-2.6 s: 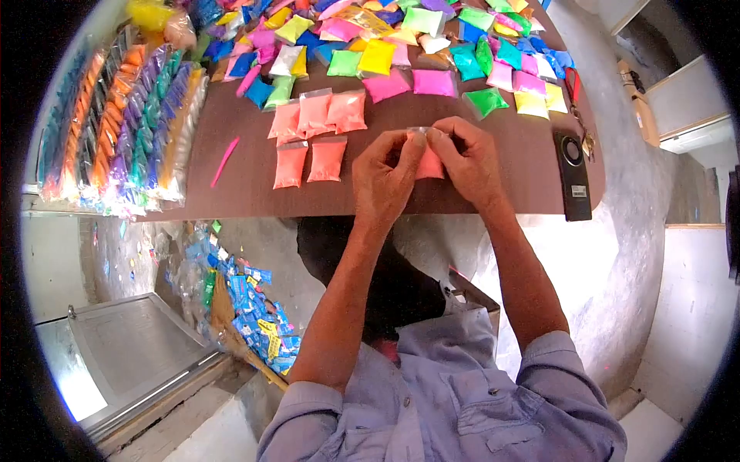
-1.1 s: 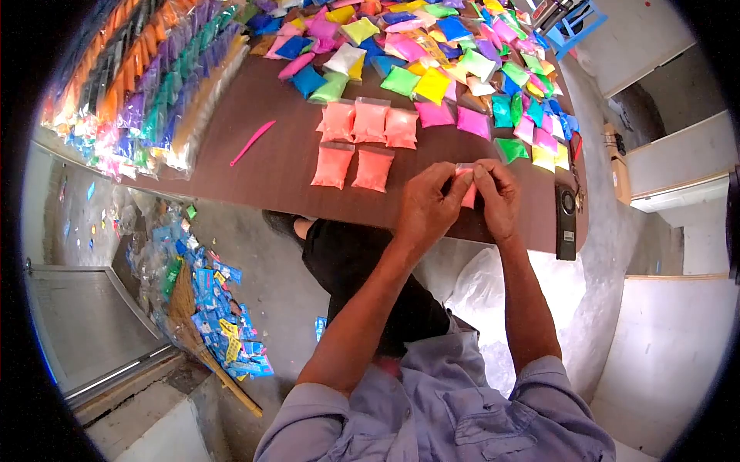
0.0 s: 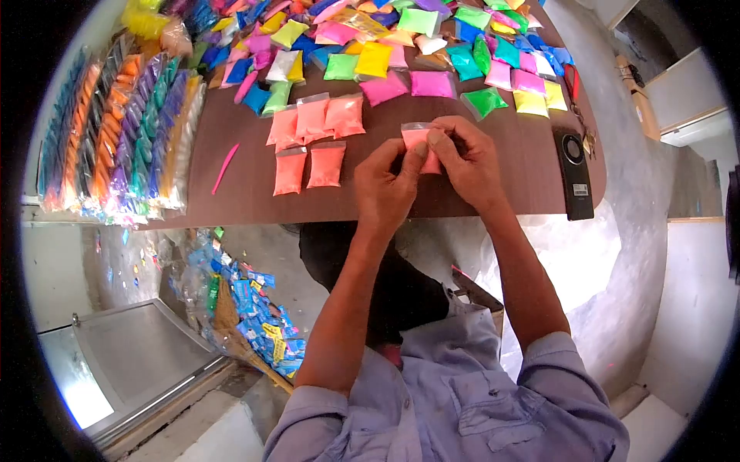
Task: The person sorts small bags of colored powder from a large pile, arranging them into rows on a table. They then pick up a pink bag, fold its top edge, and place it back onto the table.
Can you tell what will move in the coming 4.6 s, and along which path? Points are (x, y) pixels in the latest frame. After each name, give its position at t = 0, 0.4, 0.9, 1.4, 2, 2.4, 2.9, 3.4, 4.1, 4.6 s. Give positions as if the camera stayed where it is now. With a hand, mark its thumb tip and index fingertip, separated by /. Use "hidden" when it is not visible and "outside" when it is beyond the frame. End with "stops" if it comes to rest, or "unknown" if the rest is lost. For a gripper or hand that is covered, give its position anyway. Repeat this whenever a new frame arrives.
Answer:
coral pink powder bag: (422, 148) (422, 146) (421, 148) (422, 151) (423, 152) (422, 153) (426, 161) (418, 162) stops
left hand: (423, 147)/(419, 147) (425, 146)/(421, 151) (425, 150)/(416, 151) (423, 149)/(413, 155) (421, 144)/(411, 151) (401, 175)/(388, 162) (369, 249)/(363, 242) (378, 265)/(372, 258) (379, 260)/(372, 252) (289, 231)/(277, 222)
right hand: (434, 135)/(433, 132) (435, 135)/(433, 131) (434, 133)/(432, 132) (434, 135)/(433, 134) (433, 137)/(432, 133) (433, 139)/(433, 134) (429, 144)/(433, 122) (418, 194)/(428, 149) (409, 203)/(407, 153) (416, 196)/(412, 157)

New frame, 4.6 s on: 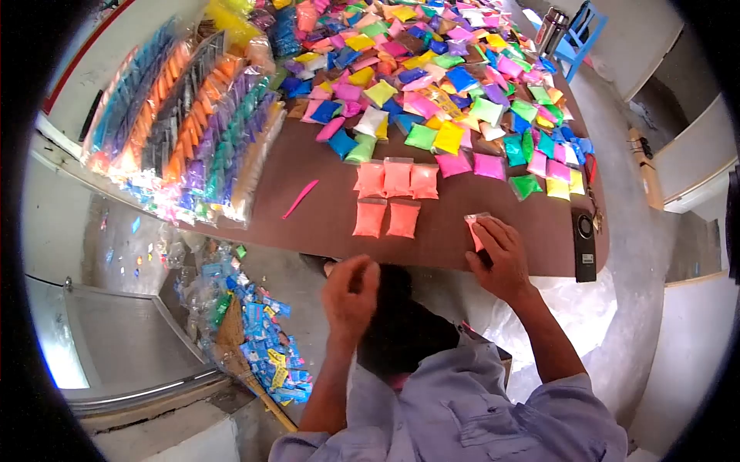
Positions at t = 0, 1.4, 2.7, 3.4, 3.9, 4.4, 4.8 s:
coral pink powder bag: (478, 231) (502, 244) stops
pink plastic knife tool: (301, 199) (487, 237) (486, 236) (473, 230) (487, 225) (493, 225) (481, 235)
left hand: (374, 267)/(364, 258) (491, 242)/(484, 240) (486, 234)/(479, 235) (476, 231)/(467, 231) (490, 223)/(481, 223) (493, 222)/(484, 221) (480, 235)/(473, 235)
right hand: (473, 254)/(476, 225) (504, 269)/(506, 248) stops

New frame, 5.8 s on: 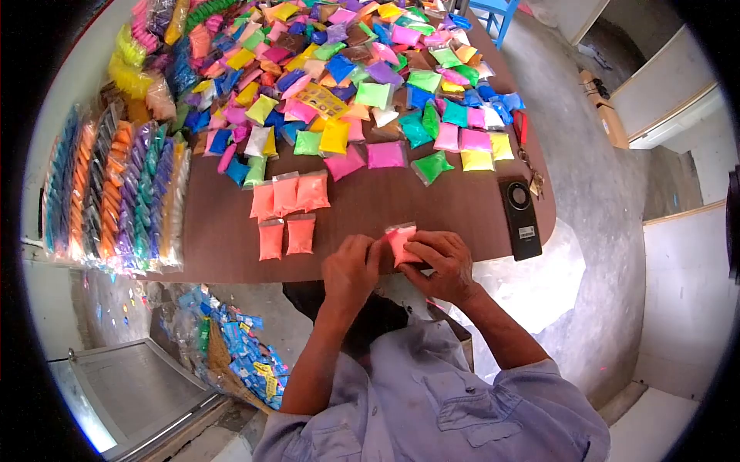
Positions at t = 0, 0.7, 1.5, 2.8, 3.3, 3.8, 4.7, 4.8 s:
coral pink powder bag: (402, 244) (404, 243) (390, 242) (265, 240) stops
pink plastic knife tool: (386, 237) (374, 232) (210, 213) stops
left hand: (379, 245)/(373, 246) (364, 242)/(357, 243) (200, 226)/(202, 231) stops
right hand: (406, 264)/(410, 246) (406, 265)/(410, 247) (385, 264)/(384, 242) (255, 264)/(246, 241) (98, 406)/(96, 392) unknown

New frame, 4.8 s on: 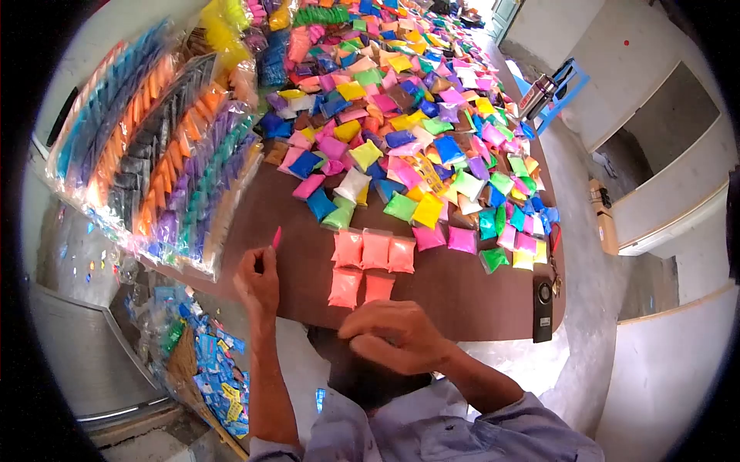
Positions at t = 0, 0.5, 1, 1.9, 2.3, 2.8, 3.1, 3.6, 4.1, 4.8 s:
pink plastic knife tool: (276, 239) (277, 242) (278, 247) (275, 254) stops
yellow printed card: (427, 172) (427, 172) (427, 172) (427, 172) (427, 172) (427, 172) (427, 172) (427, 172) (427, 172) (450, 189)
light orange powder bag: hidden hidden (389, 132) (389, 132) (389, 132) (393, 128) (372, 206) (380, 294) (380, 310) (367, 316)
left hand: (269, 249)/(266, 255) (271, 249)/(267, 254) (279, 251)/(275, 252) (399, 169)/(403, 141) (422, 159)/(426, 142) (399, 122)/(396, 121) (374, 195)/(375, 198) (375, 310)/(375, 298) (376, 322)/(380, 318) (369, 328)/(362, 326)
right hand: (355, 345)/(351, 335) (448, 304)/(450, 295) (448, 310)/(451, 297) (454, 304)/(454, 296) (448, 308)/(451, 300) (452, 307)/(455, 299) (454, 305)/(456, 298) (455, 306)/(458, 300) (443, 301)/(450, 290) (470, 218)/(473, 221)

